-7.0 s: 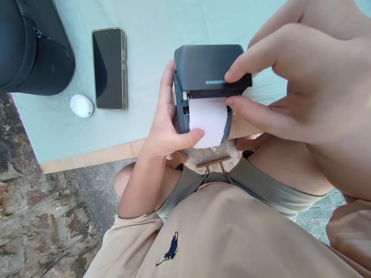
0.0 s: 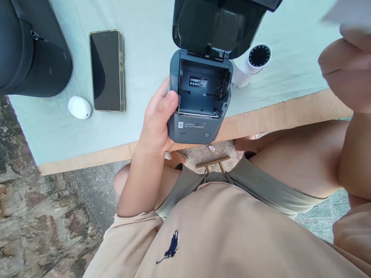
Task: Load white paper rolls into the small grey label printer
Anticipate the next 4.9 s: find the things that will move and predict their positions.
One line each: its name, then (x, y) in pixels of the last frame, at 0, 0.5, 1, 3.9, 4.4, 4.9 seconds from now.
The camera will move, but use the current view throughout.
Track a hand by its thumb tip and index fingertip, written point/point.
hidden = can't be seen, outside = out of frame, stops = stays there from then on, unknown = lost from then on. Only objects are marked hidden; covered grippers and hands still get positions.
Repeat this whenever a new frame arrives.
white paper roll with wide black core: (252, 64) (252, 64) (252, 64) hidden (240, 77) (217, 70)
left hand: (165, 88)/(192, 72) (166, 88)/(188, 82) (167, 86)/(192, 73) (149, 76)/(192, 75) (175, 85)/(190, 75) (178, 98)/(185, 66)

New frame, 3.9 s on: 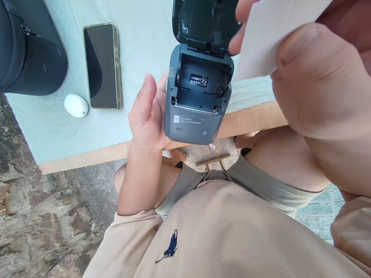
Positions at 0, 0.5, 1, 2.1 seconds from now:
white paper roll with wide black core: hidden (240, 69) (216, 64) (201, 97)
left hand: (144, 70)/(190, 69) (171, 80)/(188, 69) (175, 94)/(183, 60) (192, 119)/(183, 66)

